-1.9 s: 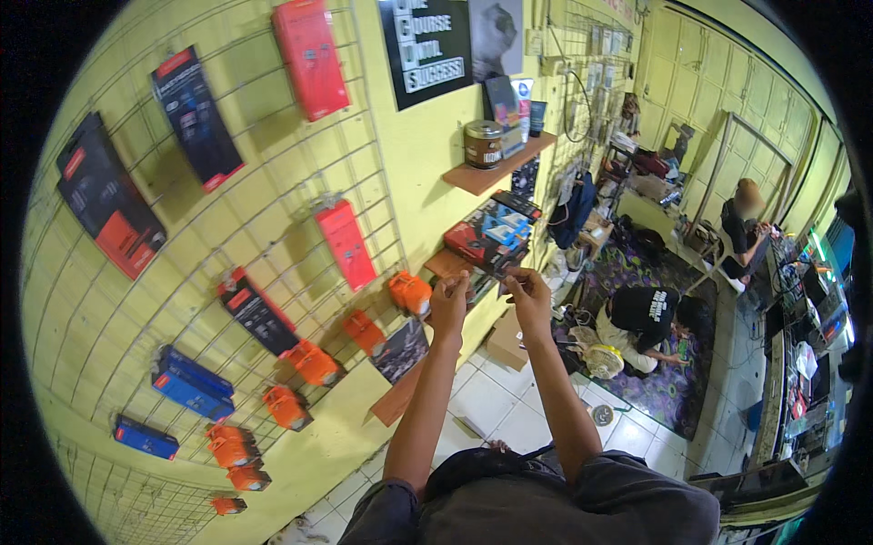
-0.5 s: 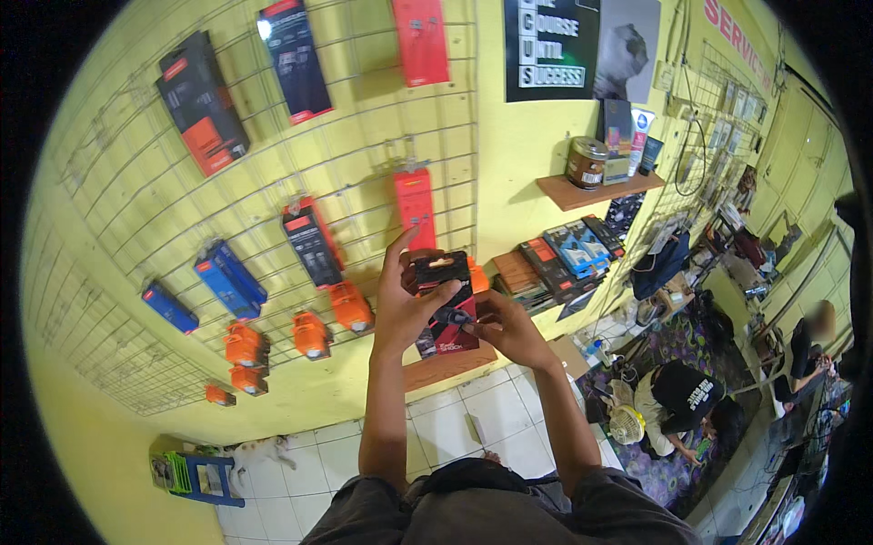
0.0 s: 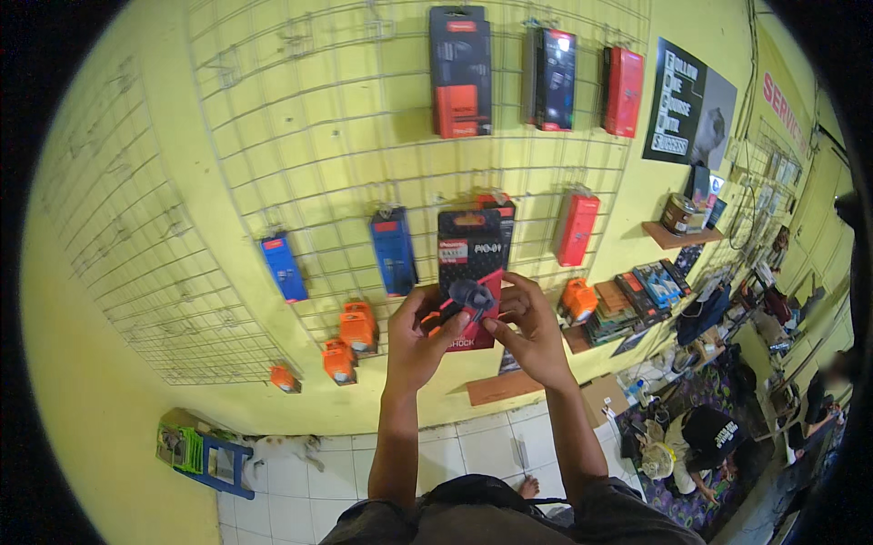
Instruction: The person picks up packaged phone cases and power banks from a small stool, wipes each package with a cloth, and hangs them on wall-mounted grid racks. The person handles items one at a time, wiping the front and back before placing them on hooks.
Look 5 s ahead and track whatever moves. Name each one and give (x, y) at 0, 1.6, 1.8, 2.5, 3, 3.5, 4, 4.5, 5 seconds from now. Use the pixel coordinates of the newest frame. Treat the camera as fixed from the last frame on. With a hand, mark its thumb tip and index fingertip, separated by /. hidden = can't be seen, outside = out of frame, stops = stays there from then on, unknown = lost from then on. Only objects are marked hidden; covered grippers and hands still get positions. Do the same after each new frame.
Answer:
red and black earphone box: (468, 279) (384, 76) stops
gray and orange earphone box: (637, 296) (637, 296) (637, 296) (641, 302) (649, 306) (448, 268) (310, 96) stops
left hand: (466, 312)/(453, 290) (601, 302)/(597, 288) (626, 318)/(621, 311) (632, 301)/(627, 288) (641, 317)/(633, 301) (439, 293)/(422, 261) (302, 149)/(290, 130) (305, 157)/(283, 143) (523, 275)/(515, 262)
right hand: (486, 320)/(501, 273) (640, 323)/(641, 320) (645, 335)/(651, 336) (642, 319)/(647, 321) (658, 290)/(677, 274) (458, 313)/(487, 273) (329, 151)/(346, 101) (351, 156)/(361, 115) (595, 303)/(599, 295)

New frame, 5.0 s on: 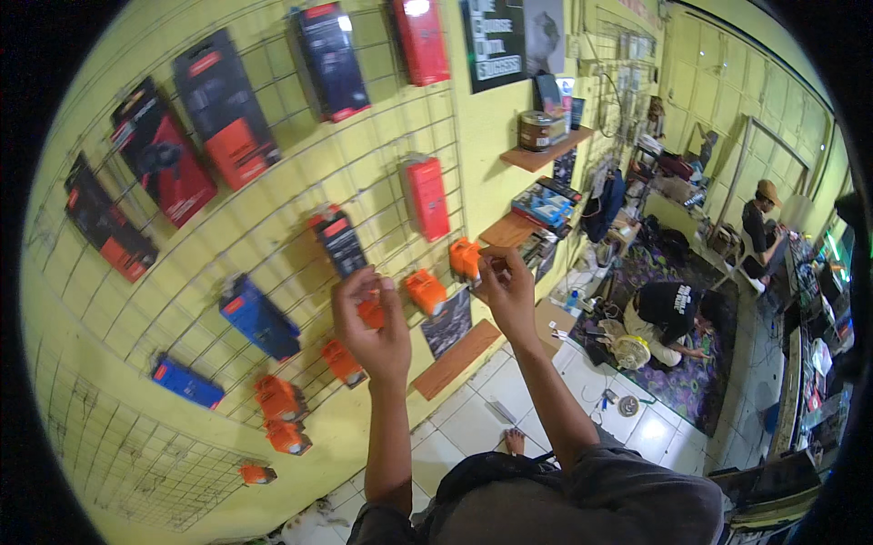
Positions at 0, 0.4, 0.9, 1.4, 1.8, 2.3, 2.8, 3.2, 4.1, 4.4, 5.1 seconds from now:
blue and white earphone box: (542, 208) (542, 208) (542, 208) (536, 231) (533, 232) (524, 233) (461, 251) (192, 319) (69, 275) stops
red and black earphone box: hidden hidden hidden (544, 256) (540, 256) (534, 245) (522, 229) stops
left hand: (387, 281)/(371, 273) (528, 261)/(521, 256) (532, 249)/(527, 243) (517, 239)/(535, 208) (518, 243)/(528, 217) (536, 236)/(503, 227) (460, 283)/(430, 270) (224, 366)/(186, 349) (102, 331)/(83, 328) (275, 377)/(263, 366) (519, 278)/(513, 271)
right hand: (481, 264)/(481, 254) (556, 249)/(561, 247) (554, 239)/(553, 234) (545, 252)/(542, 242) (544, 252)/(541, 241) (557, 239)/(568, 238) (474, 281)/(477, 241) (252, 356)/(226, 293) (135, 317)/(121, 280) (388, 318)/(391, 303) (546, 245)/(550, 253)

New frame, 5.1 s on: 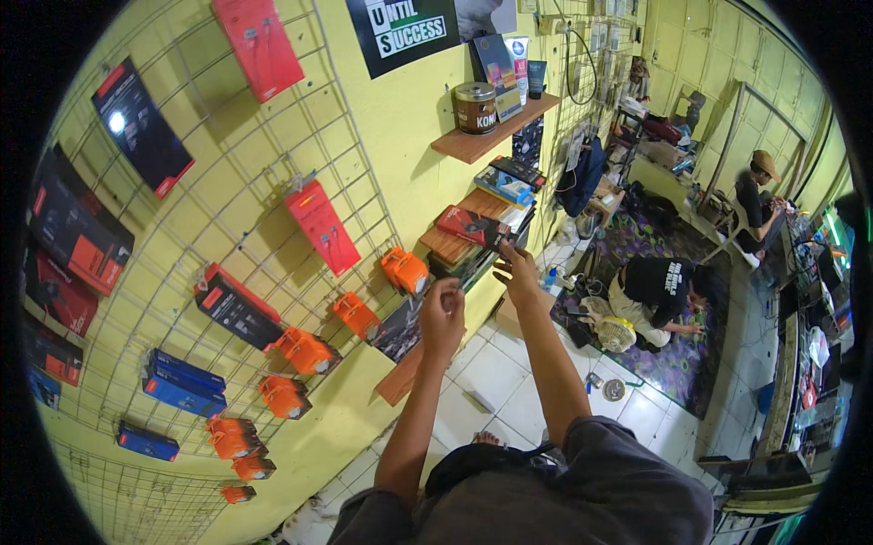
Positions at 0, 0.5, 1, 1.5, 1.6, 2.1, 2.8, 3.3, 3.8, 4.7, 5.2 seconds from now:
red and black earphone box: (472, 226) (498, 242) (369, 331) (136, 378) (92, 349) (50, 281) (52, 297) stops
blue and white earphone box: (503, 187) (503, 187) (503, 187) (503, 187) (503, 187) (503, 187) (503, 187) (503, 187) (503, 187) (519, 231) (388, 280)
left hand: (463, 293)/(456, 284) (494, 263)/(480, 231) (359, 342)/(348, 323) (147, 421)/(125, 390) (124, 413)/(99, 380) (75, 331)/(56, 306) (235, 405)/(229, 389) (477, 288)/(477, 282) (498, 255)/(498, 252) (526, 248)/(504, 227) (400, 305)/(373, 287)
right hand: (503, 242)/(511, 247) (505, 249)/(532, 216) (396, 360)/(395, 296) (174, 426)/(158, 362) (127, 397)/(111, 334) (66, 307)/(61, 259) (313, 354)/(318, 340) (524, 240)/(520, 243) (515, 209)/(512, 216) (537, 204)/(533, 214) (412, 308)/(404, 270)

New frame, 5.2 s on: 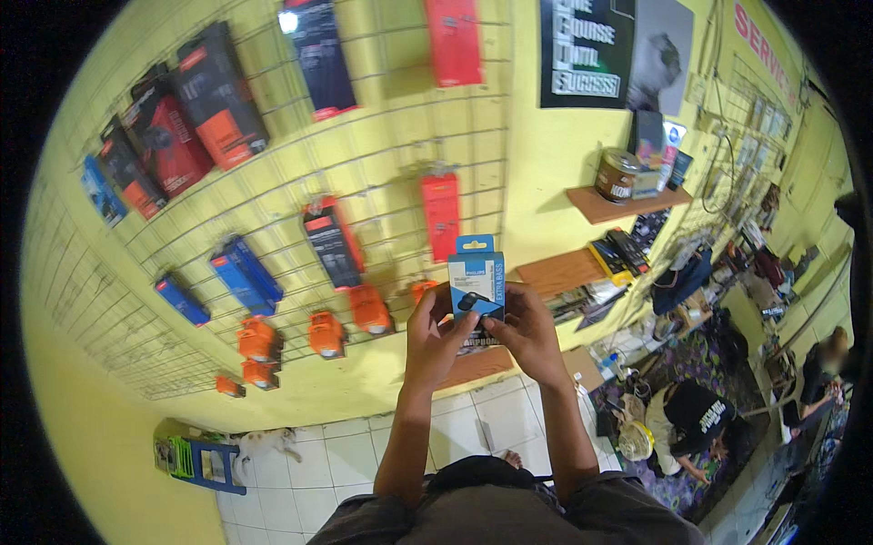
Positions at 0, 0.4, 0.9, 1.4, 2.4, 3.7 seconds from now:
blue and white earphone box: (476, 289) (285, 275) (141, 161) (149, 144) hidden hidden
black box with red label: (628, 251) (628, 251) (628, 251) (628, 251) (628, 251) (630, 293)
left hand: (475, 315)/(460, 288) (276, 319)/(259, 284) (130, 232)/(120, 210) (137, 205)/(129, 189) (518, 304)/(511, 278) (617, 295)/(606, 270)
right hand: (483, 323)/(494, 288) (293, 327)/(299, 266) (133, 209)/(132, 177) (142, 184)/(139, 159) (601, 315)/(603, 312) (669, 254)/(656, 237)

